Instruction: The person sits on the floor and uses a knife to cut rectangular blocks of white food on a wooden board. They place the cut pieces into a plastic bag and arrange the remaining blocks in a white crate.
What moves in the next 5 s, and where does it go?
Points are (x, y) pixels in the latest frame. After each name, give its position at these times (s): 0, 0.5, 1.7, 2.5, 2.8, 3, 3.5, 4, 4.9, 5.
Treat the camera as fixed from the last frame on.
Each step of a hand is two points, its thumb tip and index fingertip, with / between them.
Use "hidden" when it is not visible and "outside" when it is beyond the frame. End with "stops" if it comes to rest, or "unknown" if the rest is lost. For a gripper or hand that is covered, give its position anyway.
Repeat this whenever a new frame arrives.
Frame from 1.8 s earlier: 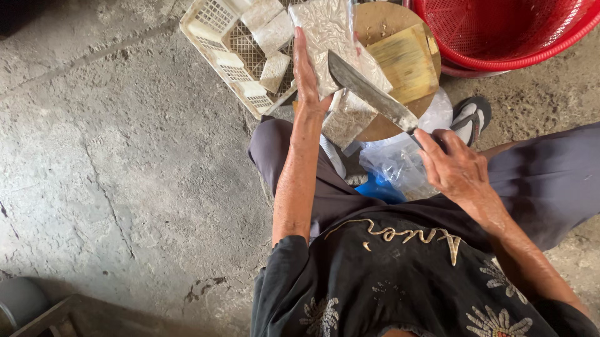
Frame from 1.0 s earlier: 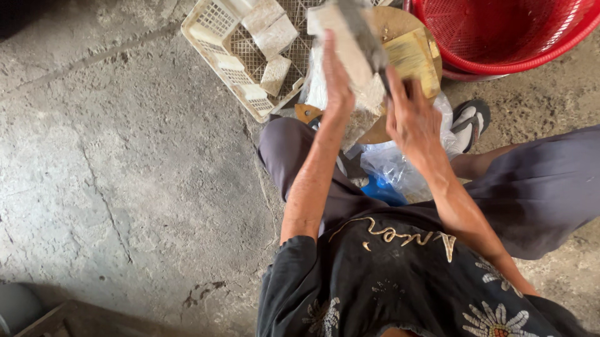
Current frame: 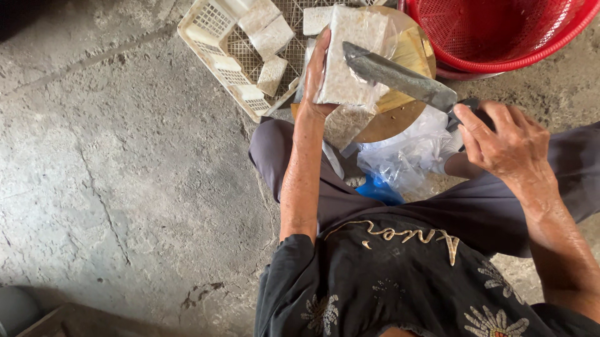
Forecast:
large knife with wooden handle: (417, 86) (417, 76) (436, 49) stops
white tempeh block: (352, 58) (368, 65) (389, 74) (393, 71) (394, 71) (394, 80) (390, 92) (399, 104) (406, 123) (405, 127)
clear plastic wrapper: (361, 56) (373, 61) (397, 75) (405, 71) (407, 72) (402, 81) (393, 85) (399, 104) (404, 109) (404, 112)
left hand: (327, 35)/(349, 21) (341, 39)/(368, 41) (347, 97)/(384, 67) (389, 75)/(390, 54) (388, 76)/(392, 56) (384, 84)/(391, 61) (393, 90)/(395, 79) (391, 99)/(393, 78) (397, 112)/(396, 85) (400, 121)/(402, 87)
right hand: (466, 125)/(459, 108) (463, 118)/(460, 101) (425, 52)/(440, 27) (452, 46)/(451, 30) (440, 40)/(438, 40) (420, 62)/(417, 52) (419, 70)/(419, 54) (424, 52)/(428, 52) (401, 66)/(399, 64) (404, 69)/(398, 65)

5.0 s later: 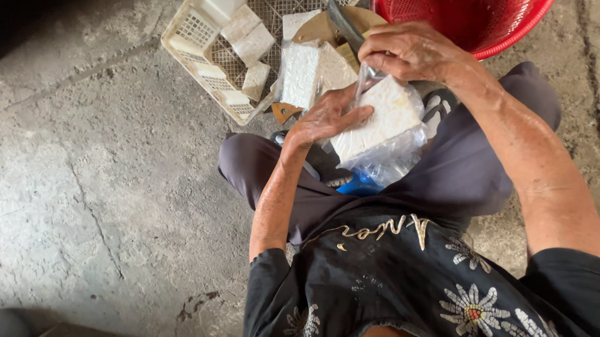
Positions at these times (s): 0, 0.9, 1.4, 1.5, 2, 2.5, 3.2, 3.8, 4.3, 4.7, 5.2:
white tempeh block: (377, 118) (385, 109) (383, 93) (382, 95) (374, 89) (357, 71) (364, 80) (378, 73) (265, 14) (269, 18) (269, 18)
white tempeh block: (300, 75) (300, 75) (300, 75) (300, 75) (300, 75) (300, 75) (300, 75) (300, 75) (300, 75) (300, 75) (296, 59)
clear plastic wrapper: (375, 103) (385, 105) (379, 89) (378, 89) (370, 85) (368, 73) (377, 84) (399, 67) (393, 138) (380, 147) (380, 147)
clear plastic wrapper: (300, 75) (300, 75) (300, 75) (300, 75) (300, 75) (300, 75) (300, 75) (300, 75) (300, 75) (300, 75) (296, 59)
left hand: (371, 111)/(373, 79) (371, 112)/(377, 84) (365, 97)/(370, 71) (366, 99)/(370, 72) (356, 95)/(357, 69) (327, 63)/(351, 37) (357, 92)/(352, 58) (363, 83)/(347, 47) (248, 35)/(225, 15) (291, 39)/(281, 30) (297, 52)/(289, 49)
right hand: (370, 61)/(365, 57) (401, 68)/(398, 67) (416, 72)/(402, 71) (413, 85)/(397, 86) (400, 71)/(380, 72) (369, 77)/(373, 78) (387, 71)/(388, 59) (421, 31)/(420, 35) (404, 110)/(400, 105) (399, 134)/(382, 126) (371, 80)/(369, 55)

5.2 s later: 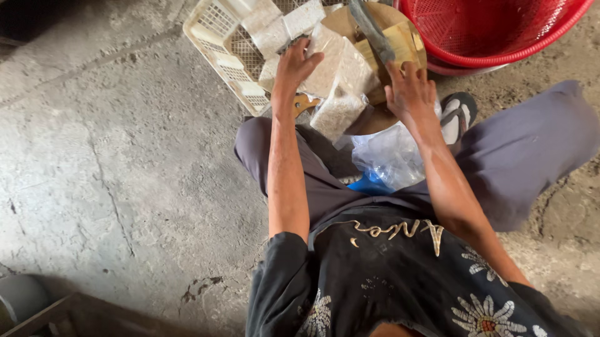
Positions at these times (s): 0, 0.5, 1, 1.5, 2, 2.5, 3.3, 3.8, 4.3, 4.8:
large knife with wooden handle: (380, 47) (417, 61) (369, 103) (370, 103) (381, 96) (365, 70) (415, 34) (398, 84) (373, 53) (373, 53)
white tempeh block: (321, 64) (281, 58) (313, 43) (293, 45) (313, 38) (318, 46) (334, 63) (351, 69) (375, 100) (403, 136)
clear plastic wrapper: (321, 64) (281, 58) (306, 40) (287, 42) (307, 35) (312, 43) (326, 64) (349, 69) (375, 89) (417, 122)
left hand: (319, 56)/(310, 53) (284, 50)/(308, 34) (293, 45)/(296, 40) (278, 36)/(310, 9) (301, 30)/(333, 21) (312, 45)/(312, 35) (315, 54)/(341, 43) (329, 48)/(362, 43) (355, 61)/(369, 57) (387, 75)/(398, 75)
right hand: (390, 90)/(391, 65) (425, 96)/(424, 57) (409, 151)/(400, 126) (420, 149)/(409, 128) (415, 140)/(410, 123) (392, 126)/(389, 99) (417, 73)/(423, 40) (407, 79)/(403, 60) (401, 85)/(395, 74) (440, 48)/(436, 37)

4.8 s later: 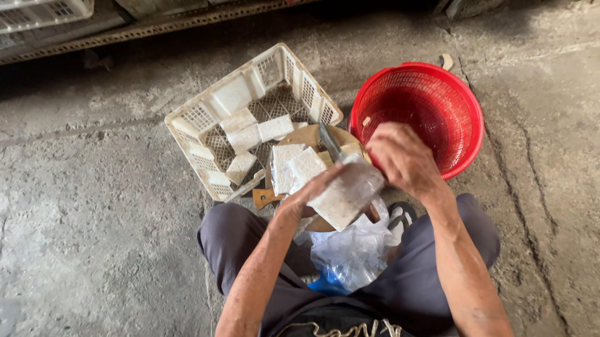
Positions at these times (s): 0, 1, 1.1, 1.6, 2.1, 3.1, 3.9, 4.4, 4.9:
white tempeh block: (345, 194) (334, 190) (334, 193) (330, 180) (327, 178) (351, 183) (338, 169) (340, 174) (339, 161)
clear plastic wrapper: (354, 184) (337, 176) (337, 179) (333, 166) (330, 165) (349, 172) (336, 152) (343, 151) (339, 143)
left hand: (338, 166)/(346, 170) (331, 158)/(340, 158) (332, 161)/(342, 158) (316, 153)/(324, 155) (315, 154)/(324, 156) (320, 192)/(344, 186) (336, 186)/(331, 172) (331, 191)/(334, 174) (328, 181)/(330, 165)
right hand: (372, 150)/(369, 143) (344, 166)/(347, 165) (342, 164)/(345, 161) (345, 173)/(340, 153) (345, 166)/(341, 151) (357, 136)/(358, 138) (364, 149)/(363, 147) (369, 148)/(366, 154) (378, 154)/(373, 141)

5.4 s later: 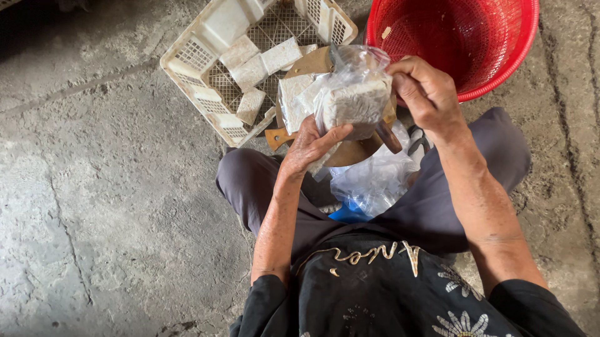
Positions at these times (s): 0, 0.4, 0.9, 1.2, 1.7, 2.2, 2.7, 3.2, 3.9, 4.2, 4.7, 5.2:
large knife with wooden handle: (379, 125) (379, 125) (379, 125) (379, 125) (379, 125) (379, 125) (379, 125) (379, 125) (378, 69) (341, 93) (339, 116) (349, 99)
white tempeh block: (355, 108) (361, 110) (374, 120) (347, 112) (339, 108) (339, 81) (321, 59) (306, 40) stops
white tempeh block: (320, 99) (320, 99) (320, 99) (320, 99) (320, 99) (320, 99) (320, 99) (320, 99) (331, 53) (318, 64) (291, 56) (306, 49)
clear plastic wrapper: (354, 81) (364, 100) (369, 114) (356, 112) (356, 104) (417, 66) (398, 140) (382, 178) hidden hidden hidden hidden
left hand: (348, 130)/(349, 119) (345, 132)/(349, 102) (348, 132)/(358, 98) (339, 109)/(344, 86) (324, 109)/(330, 90) (300, 89)/(310, 79) (290, 16)/outside (313, 101)/(310, 81) (302, 53)/(287, 19) (299, 49)/(321, 41) (268, 35)/(300, 15) (292, 39)/(290, 27)
right hand: (395, 78)/(388, 78) (374, 115)/(360, 104) (387, 99)/(377, 103) (356, 103)/(355, 108) (379, 72)/(379, 78) (478, 51)/(473, 44) (378, 174)/(372, 173) (373, 145)/(372, 136) (392, 99)/(388, 71) (371, 120)/(364, 93) (384, 150)/(374, 127) (384, 144)/(374, 119)

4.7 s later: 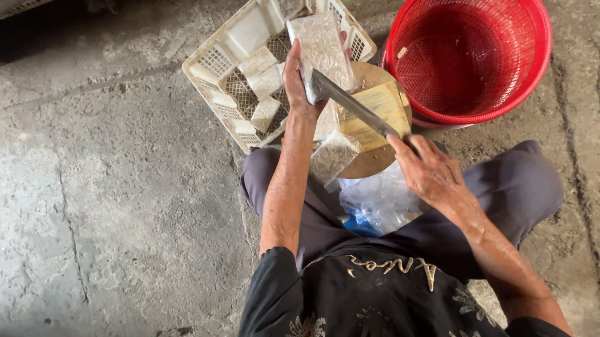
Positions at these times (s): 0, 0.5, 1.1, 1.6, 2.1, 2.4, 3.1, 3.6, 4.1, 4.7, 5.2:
large knife with wooden handle: (364, 114) (371, 102) (355, 74) (406, 75) (381, 89) (367, 96) stops
white tempeh block: (322, 56) (333, 53) (330, 55) (345, 59) (373, 77) (382, 94) (404, 118) (394, 122) (394, 104) (405, 104) (387, 97)
left hand: (294, 42)/(324, 27) (315, 48)/(312, 39) (320, 56)/(300, 49) (313, 53)/(346, 39) (339, 56)/(381, 57) (358, 72)/(371, 82) (388, 122)/(389, 119) (380, 135)/(384, 112) (383, 109)/(373, 83) (390, 114)/(391, 88) (367, 107)/(364, 73)
right hand: (398, 157)/(390, 134) (397, 152)/(390, 126) (375, 128)/(372, 99) (408, 107)/(411, 82) (394, 128)/(390, 123) (375, 107)/(381, 91) (431, 64)/(434, 70) (455, 55)/(451, 63) (391, 97)/(400, 85) (426, 61)/(426, 64) (450, 55)/(444, 58)

